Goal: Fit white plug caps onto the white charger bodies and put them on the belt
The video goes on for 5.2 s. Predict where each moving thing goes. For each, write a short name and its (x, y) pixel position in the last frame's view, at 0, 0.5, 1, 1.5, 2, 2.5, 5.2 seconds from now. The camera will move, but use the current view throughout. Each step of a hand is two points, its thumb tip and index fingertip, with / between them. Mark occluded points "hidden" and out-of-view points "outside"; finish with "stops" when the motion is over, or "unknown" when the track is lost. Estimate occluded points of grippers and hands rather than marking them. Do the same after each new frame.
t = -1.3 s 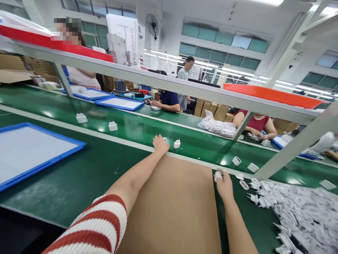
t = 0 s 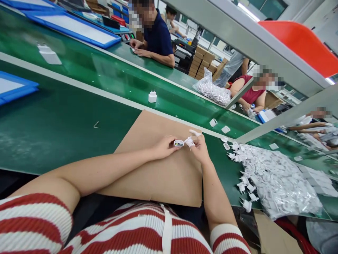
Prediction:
white charger body: (178, 143) (175, 141) (172, 141) (172, 139) (170, 134) (170, 134) (119, 80)
white plug cap: (189, 142) (180, 140) (176, 141) (177, 139) (174, 133) (174, 134) (117, 74)
white charger body: (213, 123) (213, 123) (213, 123) (213, 123) (213, 123) (213, 123) (184, 146)
right hand: (188, 142)/(189, 133) (184, 141)/(181, 140) (186, 143)/(181, 142) (185, 142)/(181, 143) (185, 143)/(181, 144) (185, 143)/(179, 143) (190, 141)/(188, 140)

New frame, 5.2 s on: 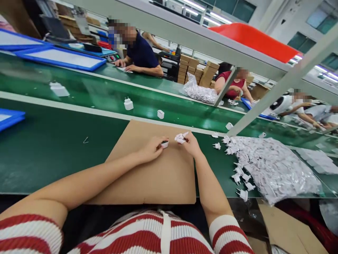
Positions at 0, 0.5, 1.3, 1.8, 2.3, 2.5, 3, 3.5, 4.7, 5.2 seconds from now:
white charger body: (165, 144) (139, 138) (137, 139) (149, 109) (117, 100) stops
white plug cap: (180, 138) (133, 135) (138, 137) (147, 106) (114, 96) stops
white charger body: (161, 114) (161, 114) (161, 114) (161, 114) (138, 107) (131, 105) (159, 144) (150, 141) (163, 125) (163, 110)
white plug cap: (217, 146) (217, 146) (217, 146) (207, 141) (194, 134) (192, 133) (179, 139) (161, 143) (163, 124) (163, 108)
left hand: (163, 148)/(169, 141) (168, 149)/(165, 147) (167, 149)/(165, 148) (157, 117)/(156, 112) (142, 112)/(133, 101) (138, 109)/(132, 107) (175, 152)/(169, 145) (170, 150)/(166, 148) (166, 129)/(164, 126) (162, 112)/(153, 105)
right hand: (178, 141)/(177, 140) (172, 145)/(164, 143) (172, 147)/(165, 145) (208, 144)/(216, 142) (194, 136)/(196, 134) (192, 134)/(192, 133) (177, 139)/(179, 137) (174, 146)/(166, 145) (201, 137)/(208, 131) (202, 138)/(209, 138)

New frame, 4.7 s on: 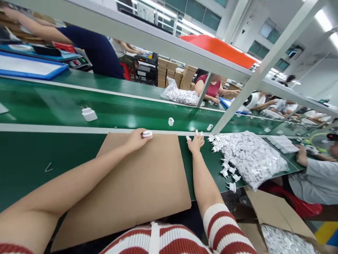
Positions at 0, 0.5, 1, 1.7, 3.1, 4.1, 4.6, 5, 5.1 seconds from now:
white charger body: (147, 134) (82, 116) stops
white plug cap: (148, 133) (79, 112) stops
white charger body: (171, 121) (171, 121) (164, 123) (157, 152) (159, 152) (143, 124) (122, 117) stops
white plug cap: hidden hidden hidden (177, 137) (164, 149) (143, 122) (124, 114) stops
white charger body: (210, 128) (210, 128) (210, 128) (210, 128) (210, 128) (210, 128) (210, 128) (172, 128) (172, 143)
white plug cap: hidden hidden hidden hidden hidden (197, 142) (191, 142) (188, 141) (186, 140)
left hand: (152, 137)/(149, 133) (144, 119)/(134, 112) (163, 126)/(164, 121) (163, 157)/(159, 152) (157, 157)/(154, 157) (151, 127)/(149, 125) (161, 124)/(158, 115) (167, 131)/(165, 128) (166, 146)/(166, 142)
right hand: (188, 139)/(194, 132) (190, 140)/(196, 138) (190, 140)/(198, 140) (178, 139)/(178, 131) (160, 152)/(153, 150) (198, 144)/(198, 138) (190, 145)/(191, 139) (187, 141)/(188, 139) (185, 139)/(186, 138)

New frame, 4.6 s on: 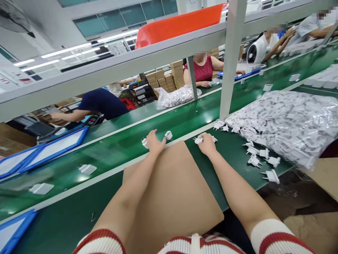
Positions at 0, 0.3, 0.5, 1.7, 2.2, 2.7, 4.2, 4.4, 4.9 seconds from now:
white charger body: (168, 135) (168, 141) (170, 160) (150, 185) (153, 183) (156, 182) (107, 165) stops
white plug cap: (199, 140) (195, 144) (190, 146) (145, 187) (143, 189) (150, 185) (103, 162) stops
left hand: (163, 138)/(155, 131) (170, 142)/(168, 139) (174, 158)/(173, 154) (175, 173)/(173, 172) (174, 170)/(172, 170) (176, 171)/(174, 166) (62, 237)/(65, 231) (88, 214)/(88, 214) (125, 193)/(120, 201)
right hand: (198, 144)/(196, 138) (192, 144)/(192, 141) (187, 144)/(187, 142) (176, 165)/(170, 167) (177, 163)/(175, 168) (170, 167)/(171, 150) (169, 165)/(171, 154) (169, 165)/(172, 153) (173, 169)/(170, 159)

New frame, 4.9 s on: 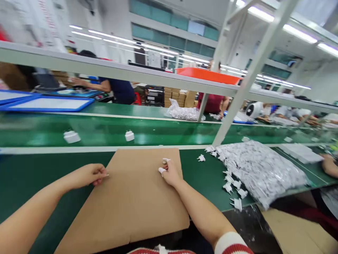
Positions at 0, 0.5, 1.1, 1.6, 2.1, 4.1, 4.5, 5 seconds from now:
white plug cap: (201, 158) (201, 158) (201, 158) (201, 158) (201, 158) (194, 155) (186, 157) (178, 160)
left hand: (114, 168)/(104, 173) (150, 152)/(149, 147) (157, 170)/(163, 167) (158, 173)/(163, 166) (159, 172)/(162, 167) (157, 173)/(162, 168) stops
right hand: (163, 169)/(165, 159) (162, 171)/(163, 161) (164, 171)/(162, 165) (163, 166)/(162, 167) (168, 163)/(166, 162) (191, 155)/(194, 151) (184, 155)/(186, 154) (178, 159)/(177, 158)

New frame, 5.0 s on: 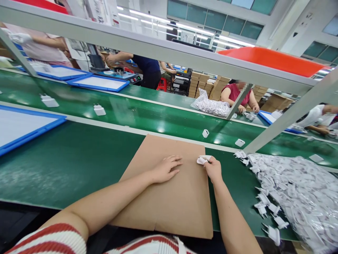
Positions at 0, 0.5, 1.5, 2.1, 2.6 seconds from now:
white charger body: (205, 133) (205, 133) (194, 132) (191, 169) (178, 166)
white plug cap: (202, 160) (198, 164) (204, 159) (200, 163) (189, 166)
left hand: (178, 170)/(184, 164) (179, 170)/(184, 164) (193, 137)/(193, 130) (188, 176)/(190, 163) (190, 173)/(187, 170)
right hand: (202, 159)/(200, 157) (199, 162)/(196, 162) (199, 158)/(200, 155) (197, 161)/(197, 157) (190, 166)/(187, 164)

